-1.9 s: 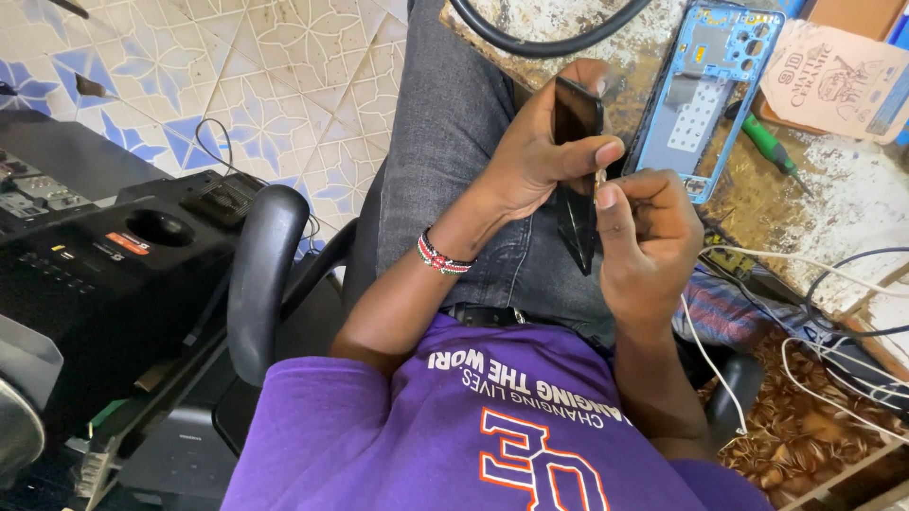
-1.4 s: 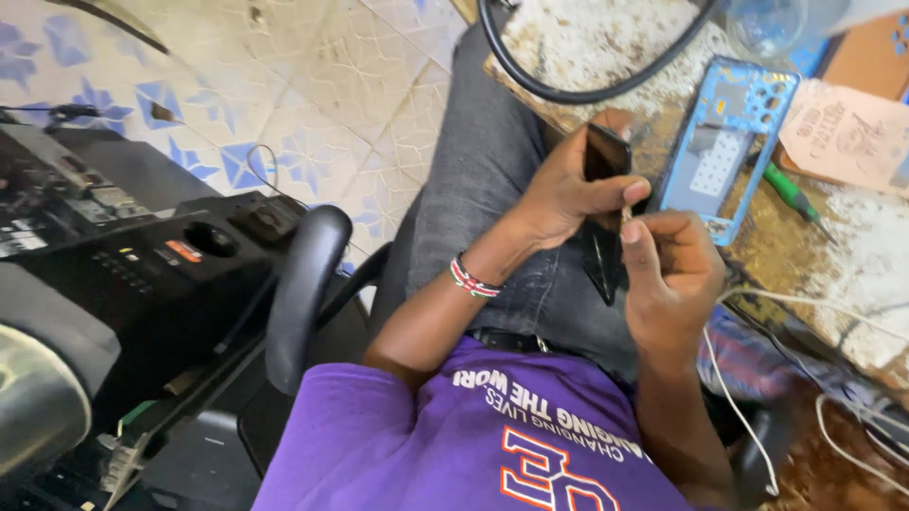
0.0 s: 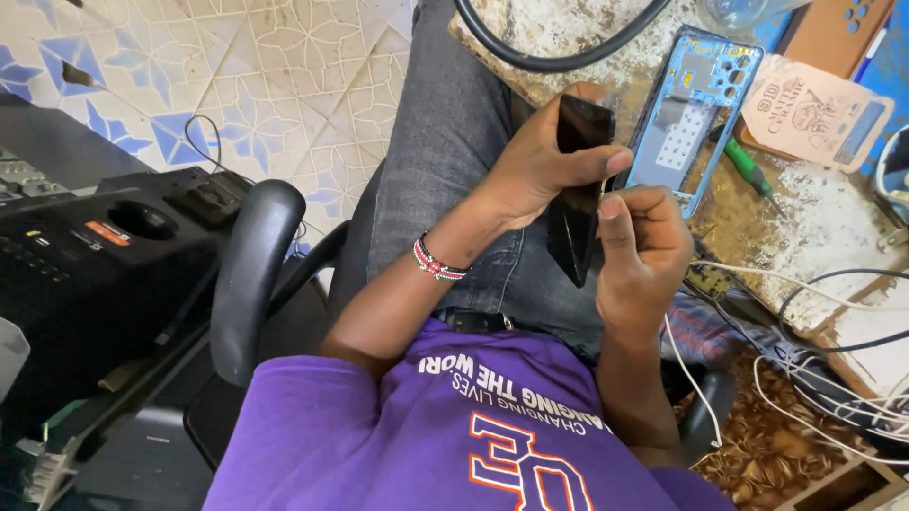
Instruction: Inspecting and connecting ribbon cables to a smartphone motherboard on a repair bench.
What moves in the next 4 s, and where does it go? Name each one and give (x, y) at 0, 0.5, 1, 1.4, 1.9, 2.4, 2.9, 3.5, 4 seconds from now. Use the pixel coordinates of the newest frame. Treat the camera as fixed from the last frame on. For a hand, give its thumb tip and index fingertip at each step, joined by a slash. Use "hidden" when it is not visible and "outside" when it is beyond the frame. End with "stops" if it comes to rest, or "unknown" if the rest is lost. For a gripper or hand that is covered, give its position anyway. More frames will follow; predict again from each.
left hand: (625, 159)/(610, 98) (622, 157)/(609, 98) (623, 158)/(607, 101) (626, 156)/(606, 109) stops

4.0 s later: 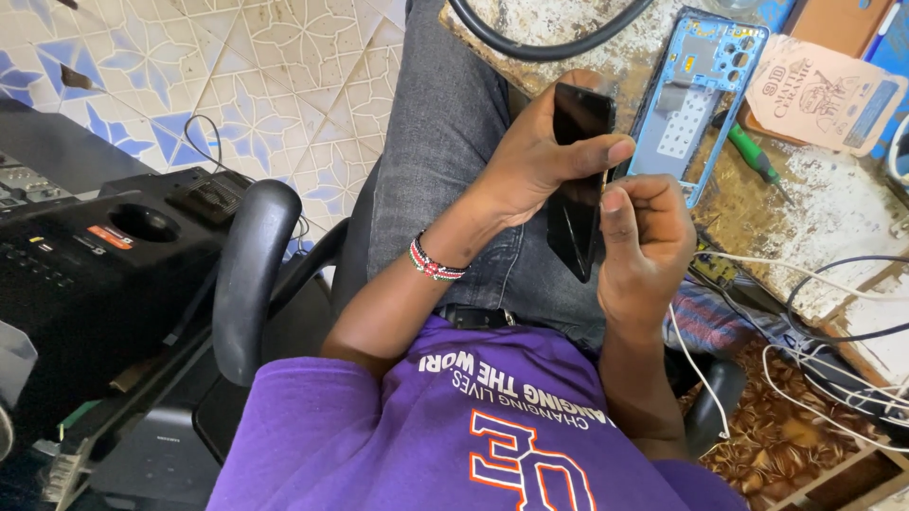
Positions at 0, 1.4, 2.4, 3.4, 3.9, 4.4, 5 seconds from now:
opened smartphone with exposed motherboard and battery: (581, 179) (529, 203) (618, 236) (607, 233) (604, 237) (597, 240) (582, 197)
left hand: (626, 149)/(603, 100) (488, 181)/(593, 92) (633, 231)/(670, 194) (575, 180)/(643, 217) (539, 154)/(650, 248) (540, 228)/(540, 166) (527, 111)/(640, 180)
right hand: (613, 193)/(613, 198) (574, 243)/(528, 223) (720, 234)/(716, 209) (743, 273)/(689, 207) (741, 260)/(695, 210) (734, 265)/(702, 210) (633, 242)/(668, 191)

